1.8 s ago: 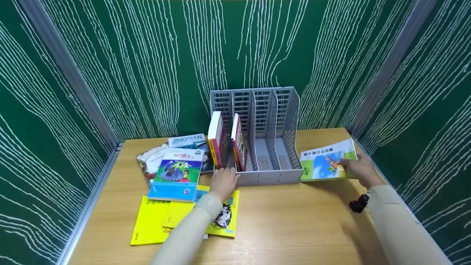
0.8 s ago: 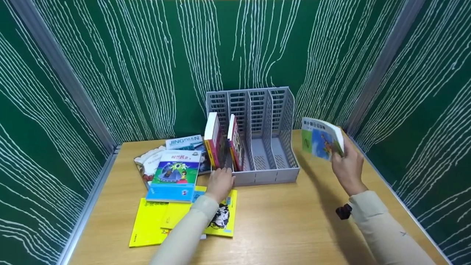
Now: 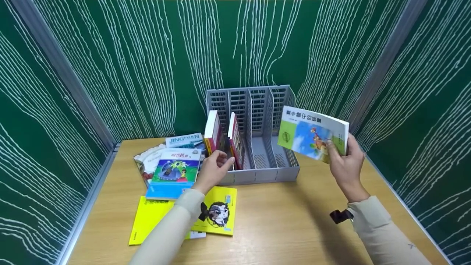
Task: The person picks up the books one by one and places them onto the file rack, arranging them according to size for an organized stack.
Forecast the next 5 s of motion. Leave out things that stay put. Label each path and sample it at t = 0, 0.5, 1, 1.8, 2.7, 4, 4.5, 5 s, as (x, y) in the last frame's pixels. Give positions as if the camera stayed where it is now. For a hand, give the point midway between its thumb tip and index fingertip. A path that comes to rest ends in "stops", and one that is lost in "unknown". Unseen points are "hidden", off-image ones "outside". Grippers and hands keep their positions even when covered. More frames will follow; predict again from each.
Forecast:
green and white illustrated book: (313, 135) (298, 147) (278, 159) (264, 162) (237, 137) (239, 144) stops
left hand: (240, 156) (244, 155) (254, 156) (252, 155) (232, 137) (243, 140) (247, 141) (248, 142)
right hand: (342, 133) (330, 144) (311, 154) (295, 158) (284, 158) (282, 170) stops

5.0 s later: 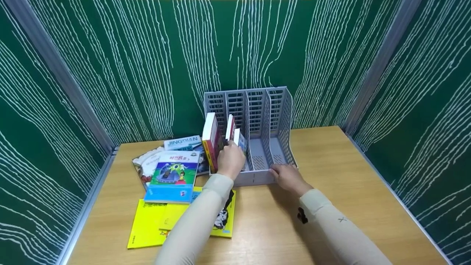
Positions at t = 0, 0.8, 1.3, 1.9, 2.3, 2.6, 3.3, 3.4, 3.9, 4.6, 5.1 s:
green and white illustrated book: (240, 146) (241, 136) (236, 138) stops
left hand: (245, 144) (251, 136) (246, 133) (243, 134) (243, 134) (244, 132) (245, 140) (242, 141) (214, 140) (177, 157) (171, 178)

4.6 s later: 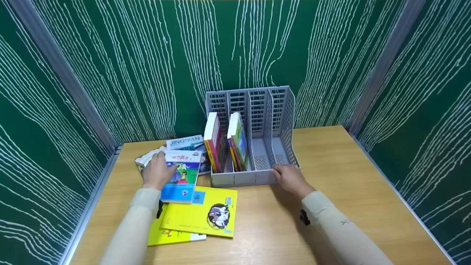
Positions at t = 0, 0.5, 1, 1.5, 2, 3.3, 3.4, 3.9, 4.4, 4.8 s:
blue and white cartoon book: (178, 176) (177, 175) (177, 175) (177, 175) (179, 175) (180, 157) (179, 153) (175, 142) (185, 130) (203, 128)
left hand: (179, 157) (173, 178) (174, 181) (172, 179) (172, 178) (182, 163) (182, 161) (181, 153) (189, 146) (201, 145)
right hand: (283, 172) (283, 172) (284, 172) (282, 172) (282, 171) (282, 171) (281, 170) (280, 154) (273, 145) (263, 147)

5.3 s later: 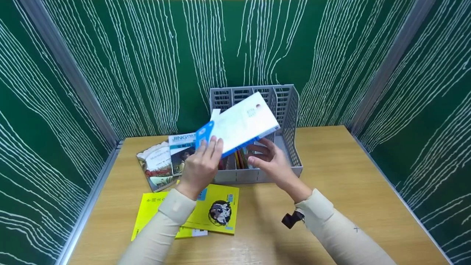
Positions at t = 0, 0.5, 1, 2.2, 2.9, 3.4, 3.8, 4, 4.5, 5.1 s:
blue and white cartoon book: (236, 127) (251, 136) (261, 138) (288, 126) (270, 133) (263, 133) (260, 130) stops
left hand: (230, 144) (244, 149) (246, 148) (241, 168) (238, 171) stops
right hand: (262, 146) (272, 138) (285, 141) (301, 140) (282, 142) (273, 138) (271, 131) (270, 130) (268, 129) (265, 132)

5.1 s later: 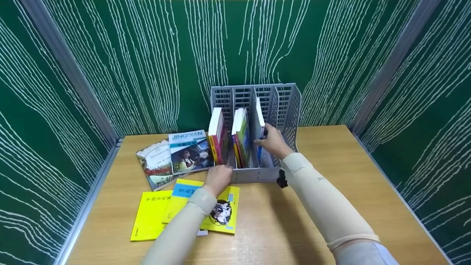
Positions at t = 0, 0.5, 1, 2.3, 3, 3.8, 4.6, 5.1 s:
teal and white JINGDIAN book: (191, 152) (191, 152) (191, 152) (190, 151) (191, 153) (193, 157) (187, 143) (184, 131)
left hand: (238, 172) (233, 163) (193, 158) (193, 164) (188, 164) (189, 163) (189, 153) (189, 146)
right hand: (267, 131) (275, 135) (282, 157) (282, 165) stops

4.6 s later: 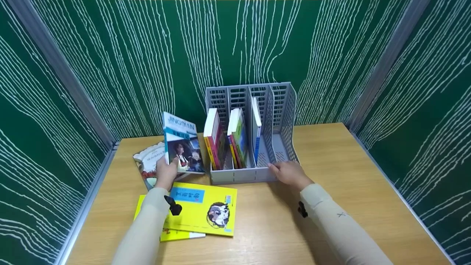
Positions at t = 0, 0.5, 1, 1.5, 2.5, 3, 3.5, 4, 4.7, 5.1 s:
teal and white JINGDIAN book: (183, 145) (179, 133) (179, 124) (186, 115) (240, 127) (253, 136) (265, 125) (296, 112) (309, 112) (286, 122)
left hand: (185, 154) (185, 148) (183, 143) (186, 138) (223, 146) (239, 151) (237, 141) (232, 147) (235, 161) (237, 169)
right hand: (279, 163) (280, 164) (281, 159) (280, 139) (267, 137) (275, 135) (289, 130) (316, 118) (320, 124) (296, 137)

